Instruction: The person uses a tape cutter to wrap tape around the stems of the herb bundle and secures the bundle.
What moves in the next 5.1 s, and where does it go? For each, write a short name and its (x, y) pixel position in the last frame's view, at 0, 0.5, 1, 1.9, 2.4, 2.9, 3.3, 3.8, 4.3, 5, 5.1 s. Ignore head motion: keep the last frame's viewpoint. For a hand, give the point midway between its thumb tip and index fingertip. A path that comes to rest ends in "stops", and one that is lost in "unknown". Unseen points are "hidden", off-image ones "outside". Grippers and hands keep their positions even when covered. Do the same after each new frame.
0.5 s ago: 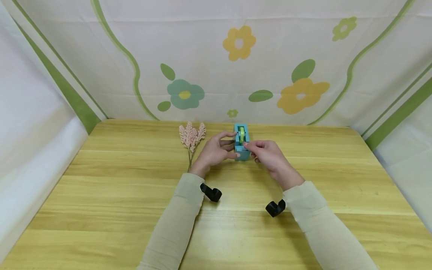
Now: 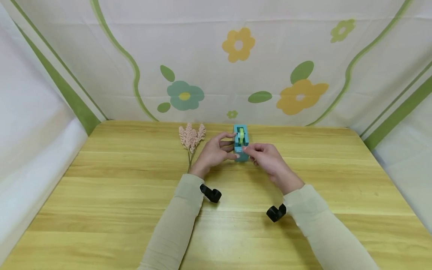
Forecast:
strip of clear tape: (243, 147) (244, 151) (245, 154) (246, 157) (246, 159) (246, 164) (247, 163) (248, 165) (247, 167) (247, 171) (247, 171)
right hand: (244, 151) (246, 158) (246, 162) (248, 166) (249, 170) (248, 177) (250, 176) (252, 175) (251, 179) (250, 186) (251, 187)

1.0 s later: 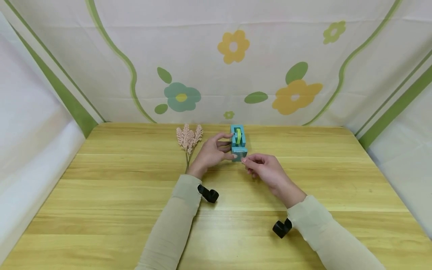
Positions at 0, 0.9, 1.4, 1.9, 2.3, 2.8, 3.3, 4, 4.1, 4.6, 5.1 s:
strip of clear tape: (242, 154) (243, 157) (243, 158) (243, 164) (244, 163) (245, 165) (244, 167) (244, 170) stops
right hand: (243, 162) (245, 166) (246, 169) (245, 176) (247, 175) (249, 175) (248, 178) (247, 185) stops

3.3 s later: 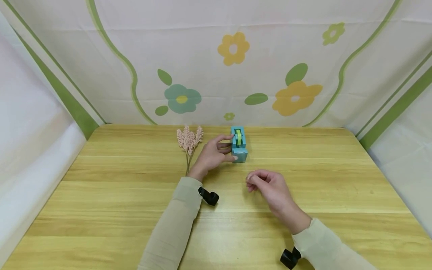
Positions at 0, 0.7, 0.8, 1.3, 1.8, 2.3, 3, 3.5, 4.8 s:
left hand: (236, 147) (236, 148) (236, 148) (236, 148) (231, 149) (192, 155) (187, 164) (191, 166) (179, 165)
right hand: (248, 179) (247, 187) (248, 188) (247, 189) (247, 189) (246, 191) (246, 190) (249, 187) (249, 182)

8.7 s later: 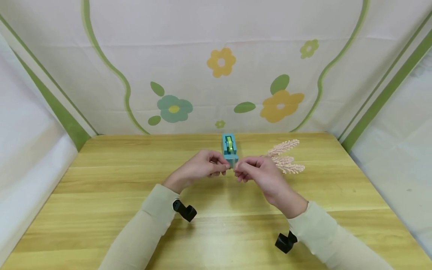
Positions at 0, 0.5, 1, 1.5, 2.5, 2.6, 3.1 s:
pink herb bundle with thin stems: (260, 161) (262, 166) (266, 169) (264, 173) stops
strip of clear tape: (234, 163) (234, 169) (236, 174) (236, 178) stops
left hand: (229, 169) (231, 173) (232, 176) (233, 179) stops
right hand: (237, 169) (236, 178) (238, 183) (238, 186) stops

